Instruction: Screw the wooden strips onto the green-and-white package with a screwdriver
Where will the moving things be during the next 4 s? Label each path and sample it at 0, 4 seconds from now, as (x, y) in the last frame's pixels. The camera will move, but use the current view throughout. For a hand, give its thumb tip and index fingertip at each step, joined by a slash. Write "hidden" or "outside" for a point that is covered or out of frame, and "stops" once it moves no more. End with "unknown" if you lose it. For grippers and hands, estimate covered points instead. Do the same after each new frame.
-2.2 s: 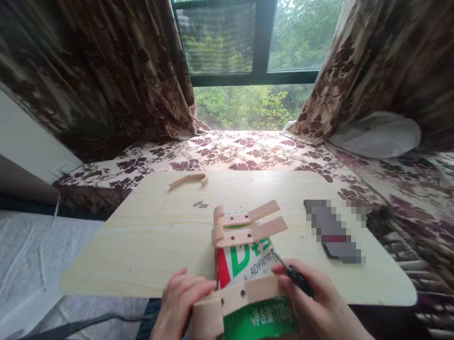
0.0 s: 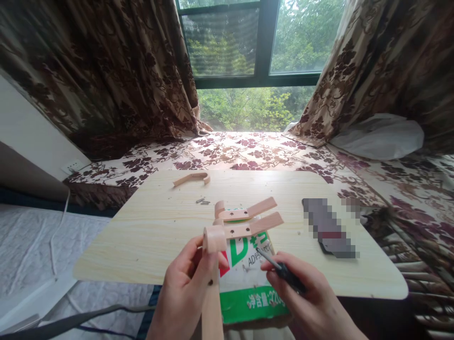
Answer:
black-handled screwdriver: (282, 270) (293, 242)
curved wooden strip with two holes: (211, 274) (242, 254)
left hand: (218, 250)/(221, 260) (222, 264)/(221, 249)
right hand: (272, 278)/(262, 275) (271, 238)/(271, 249)

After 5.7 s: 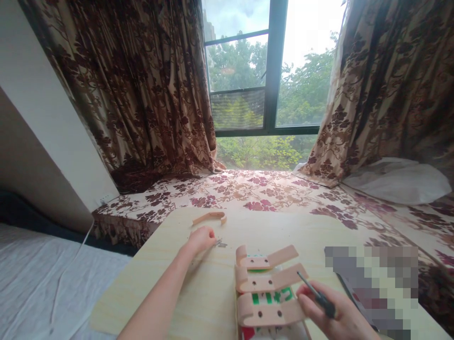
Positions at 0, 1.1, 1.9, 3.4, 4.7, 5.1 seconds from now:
black-handled screwdriver: (318, 297) (314, 291) (312, 289) hidden (292, 292) (296, 290)
curved wooden strip with two holes: (270, 314) (283, 307) (295, 305) (291, 310) (293, 306) (293, 306)
green-and-white package: (268, 318) (268, 318) (268, 318) (268, 318) (278, 330) (279, 329)
right hand: (298, 294)/(299, 307) (300, 291)/(303, 304) (304, 291)/(303, 303) (311, 297)/(312, 316) (299, 284)/(301, 293) (307, 289)/(303, 291)

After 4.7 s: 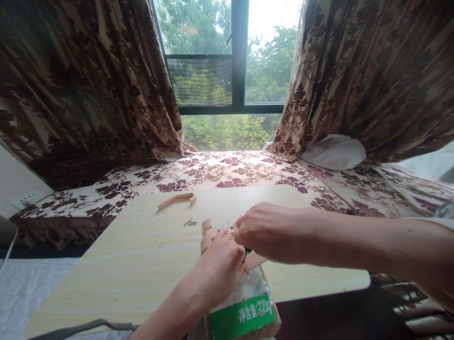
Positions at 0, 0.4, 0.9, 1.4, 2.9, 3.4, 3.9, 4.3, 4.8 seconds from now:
curved wooden strip with two holes: (250, 262) (251, 262) (251, 263) (251, 261) (252, 261) (251, 261) (251, 262) (247, 264) (233, 266)
left hand: (248, 255)/(247, 263) (247, 255)/(247, 264) (251, 255)/(252, 260) (248, 255)/(249, 264) (245, 255)/(245, 267) (243, 256)/(243, 268) (245, 255)/(244, 267) (242, 256)/(247, 257) (235, 295)/(242, 290)

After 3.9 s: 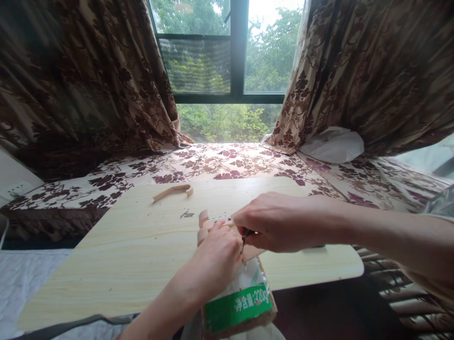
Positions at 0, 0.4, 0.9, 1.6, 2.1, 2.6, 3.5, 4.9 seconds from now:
curved wooden strip with two holes: (248, 252) (244, 254) (230, 256) (225, 259) (230, 257) (230, 257) (226, 256) (231, 255)
green-and-white package: (237, 276) (240, 270) (234, 265) stops
left hand: (242, 245)/(241, 256) (239, 246)/(244, 247) (232, 284)/(239, 279) (235, 276)/(240, 260) (253, 289)/(241, 258) (252, 286)/(242, 257) (256, 285)/(241, 256) (257, 289)/(243, 256)
right hand: (255, 235)/(254, 239) (253, 237)/(254, 239) (253, 237)/(256, 239) (249, 239)/(248, 240) (246, 233)/(237, 232) (247, 234)/(241, 231) (245, 234)/(251, 237) (246, 230)/(243, 236)

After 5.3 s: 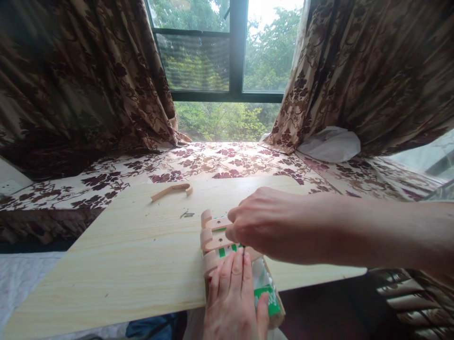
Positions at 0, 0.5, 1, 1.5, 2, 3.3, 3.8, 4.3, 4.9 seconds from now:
black-handled screwdriver: (246, 236) (246, 242) (251, 238) (248, 232) hidden (237, 207) (235, 207) (240, 209) (238, 206)
curved wooden strip with two holes: (233, 258) (234, 258) (235, 259) (235, 258) (227, 250) (227, 231) stops
green-and-white package: (239, 267) (239, 268) (239, 267) (239, 268) (231, 255) (231, 243) stops
left hand: (260, 291)/(248, 259) (263, 291)/(248, 258) (257, 291)/(248, 257) (258, 290)/(247, 258) (233, 257)/(244, 244) (248, 269)/(237, 232) (248, 270)/(238, 230) (254, 257)/(238, 229) (254, 254)/(239, 229)
right hand: (251, 236)/(253, 248) (255, 234)/(257, 242) (262, 235)/(264, 240) (252, 236)/(252, 234) (250, 226)/(247, 229) (239, 214)/(235, 213) (238, 213)/(234, 213) (247, 210)/(236, 212) (246, 207)/(236, 213)

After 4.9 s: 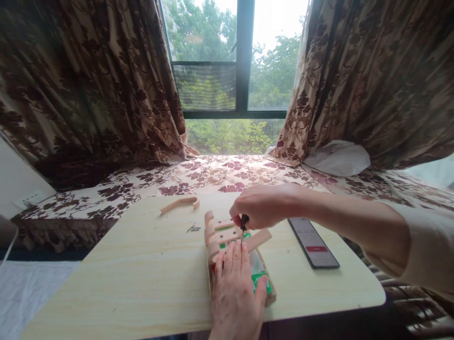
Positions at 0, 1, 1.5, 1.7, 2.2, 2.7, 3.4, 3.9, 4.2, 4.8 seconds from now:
right hand: (252, 224)/(242, 229) (255, 227)/(247, 231) (253, 227)/(248, 232) (252, 225)/(250, 233) (250, 227)/(246, 231) (247, 229)/(247, 228) (243, 229)/(244, 225) (247, 225)/(247, 222) (248, 223)/(243, 230) (233, 218)/(239, 220)

